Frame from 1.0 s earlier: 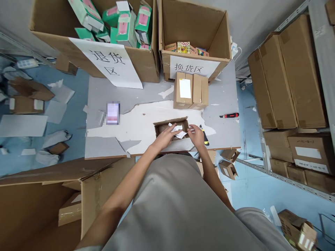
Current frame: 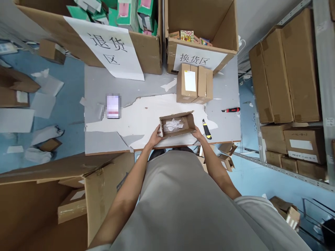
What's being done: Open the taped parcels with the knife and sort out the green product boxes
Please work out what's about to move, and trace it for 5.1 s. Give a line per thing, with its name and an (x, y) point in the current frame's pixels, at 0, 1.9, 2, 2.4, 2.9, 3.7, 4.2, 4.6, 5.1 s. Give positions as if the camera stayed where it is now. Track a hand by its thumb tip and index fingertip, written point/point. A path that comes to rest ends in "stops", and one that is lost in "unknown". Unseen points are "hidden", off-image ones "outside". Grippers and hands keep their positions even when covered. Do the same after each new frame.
small open cardboard box: (177, 125) (218, 166) stops
crumpled white wrapping: (174, 125) (218, 170) (218, 170) (218, 170) (218, 170) hidden hidden hidden hidden
taped brown parcel with white label: (205, 85) (205, 85) (205, 85) (205, 85) (205, 85) (203, 84) (211, 114) (176, 126) (175, 127)
left hand: (166, 137)/(162, 123) (212, 177)/(208, 172) (205, 173)/(200, 168) (172, 158)/(169, 152) (162, 126)/(162, 120) (182, 116)/(180, 113) (176, 121)/(173, 118) (164, 132)/(162, 121) (162, 136)/(160, 127)

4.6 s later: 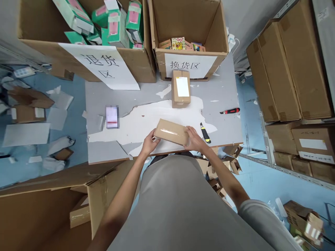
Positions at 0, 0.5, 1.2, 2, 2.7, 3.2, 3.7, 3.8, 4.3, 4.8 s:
taped brown parcel with white label: (172, 132) (171, 132) (168, 130) (170, 130) (172, 135) (172, 129) (170, 130) (170, 130) (184, 129) (177, 128)
left hand: (160, 139)/(158, 128) (159, 143)/(158, 133) (153, 135)/(156, 137) (154, 133)/(155, 133) (157, 144)/(157, 136) (157, 140)/(158, 134) (156, 137)/(155, 134) (158, 137)/(156, 134) (186, 150)/(187, 140) (173, 143)/(170, 134)
right hand: (185, 146)/(182, 132) (181, 144)/(184, 134) (186, 132)/(184, 134) (187, 130)/(185, 132) (188, 140)/(186, 134) (186, 136)/(185, 135) (184, 132)/(185, 132) (185, 133)/(186, 133) (198, 132)/(196, 134) (192, 133)/(193, 133)

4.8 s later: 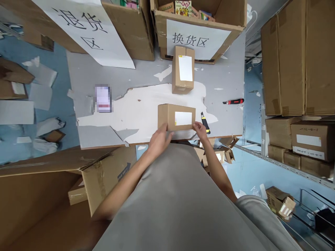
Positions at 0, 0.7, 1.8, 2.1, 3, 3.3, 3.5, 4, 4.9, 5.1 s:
taped brown parcel with white label: (176, 117) (155, 117) (171, 121) (172, 118) (176, 112) (176, 112) (170, 116) (163, 122) (153, 125) (153, 125)
taped brown parcel with white label and yellow sticker: (184, 70) (184, 70) (184, 70) (184, 70) (204, 73) stops
yellow and black utility knife: (205, 123) (205, 123) (205, 123) (205, 123) (205, 123) (205, 119) (203, 122) (189, 122) (160, 128) (161, 127)
right hand: (192, 122)/(193, 123) (150, 141)/(147, 132) (186, 113)/(185, 114) (189, 105)/(188, 106) (207, 86)/(206, 85) (201, 123)/(205, 121) (201, 123)/(202, 122) (187, 122)/(187, 121) (160, 129)/(159, 124) (163, 129)/(161, 123)

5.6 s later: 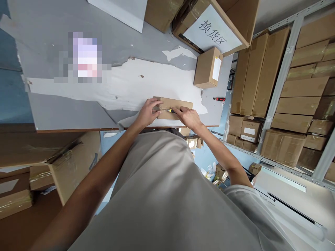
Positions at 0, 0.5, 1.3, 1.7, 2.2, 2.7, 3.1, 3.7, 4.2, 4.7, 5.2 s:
taped brown parcel with white label: (173, 109) (173, 108) (180, 107) (183, 107) (179, 107) (181, 107) (185, 108) (186, 108) (175, 107) (195, 108) (198, 109)
yellow and black utility knife: (175, 112) (175, 111) (185, 110) (180, 109) (175, 107) (178, 108) (197, 111) (197, 112) (194, 110) (206, 104) (203, 105)
left hand: (161, 112)/(163, 102) (160, 112)/(163, 102) (162, 108)/(160, 100) (164, 107)/(160, 100) (164, 108)/(160, 100) (163, 107)/(159, 100) (162, 108)/(159, 100) (162, 107)/(156, 100) (146, 104)/(139, 97) (168, 108)/(163, 103) (184, 103)/(179, 100)
right hand: (179, 113)/(172, 108) (179, 113)/(172, 107) (190, 110)/(183, 108) (186, 111)/(176, 105) (181, 108)/(173, 104) (185, 108)/(177, 107) (201, 112)/(195, 110) (200, 113)/(195, 111) (191, 107)/(188, 110) (201, 105)/(199, 110) (201, 107)/(199, 107)

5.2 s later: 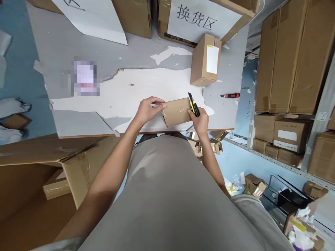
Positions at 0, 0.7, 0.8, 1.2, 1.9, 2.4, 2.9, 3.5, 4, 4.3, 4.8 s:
taped brown parcel with white label: (176, 112) (176, 113) (176, 113) (175, 113) (178, 113) (176, 111) (177, 113) (177, 112) (165, 114) (167, 116) (173, 116)
yellow and black utility knife: (194, 106) (168, 122) (168, 122) (168, 129) (193, 118) (191, 112) (196, 120) (195, 117) (184, 110) (188, 107) (196, 110)
left hand: (166, 106)/(164, 103) (165, 106)/(165, 104) (165, 106)/(165, 104) (165, 106)/(165, 104) (185, 117)/(185, 109) (182, 116)/(184, 108) (182, 116)/(183, 107) (181, 116)/(181, 105) (159, 120)/(157, 109) (151, 119)/(146, 111) (162, 118)/(155, 106)
right hand: (190, 108)/(191, 109) (171, 129)/(170, 118) (170, 129)/(169, 118) (170, 138)/(170, 127) (195, 122)/(195, 111) (193, 125)/(191, 110) (197, 131)/(196, 116) (198, 127)/(197, 114) (181, 108)/(179, 110) (185, 110)/(185, 115) (195, 112)/(194, 108)

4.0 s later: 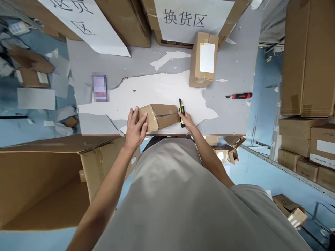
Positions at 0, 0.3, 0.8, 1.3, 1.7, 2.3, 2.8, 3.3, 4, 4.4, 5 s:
taped brown parcel with white label: (159, 117) (159, 119) (165, 119) (164, 120) (165, 119) (165, 118) (160, 118) (170, 117) (166, 119) stops
yellow and black utility knife: (182, 113) (182, 110) (189, 113) (159, 122) (156, 121) (210, 121) (192, 119) (186, 120) (174, 124) (159, 129) (156, 130)
left hand: (147, 123)/(147, 112) (139, 122)/(139, 115) (154, 121)/(150, 109) (155, 122)/(153, 113) (155, 122)/(154, 112) (153, 119)/(151, 111) (146, 119)/(142, 111) (153, 119)/(151, 112) (157, 112)/(157, 108) stops
right hand: (178, 111)/(177, 113) (178, 113)/(179, 119) (186, 116)/(189, 111) (162, 126)/(160, 120) (162, 123)/(159, 119) (216, 123)/(213, 122) (185, 115)/(186, 119) unknown

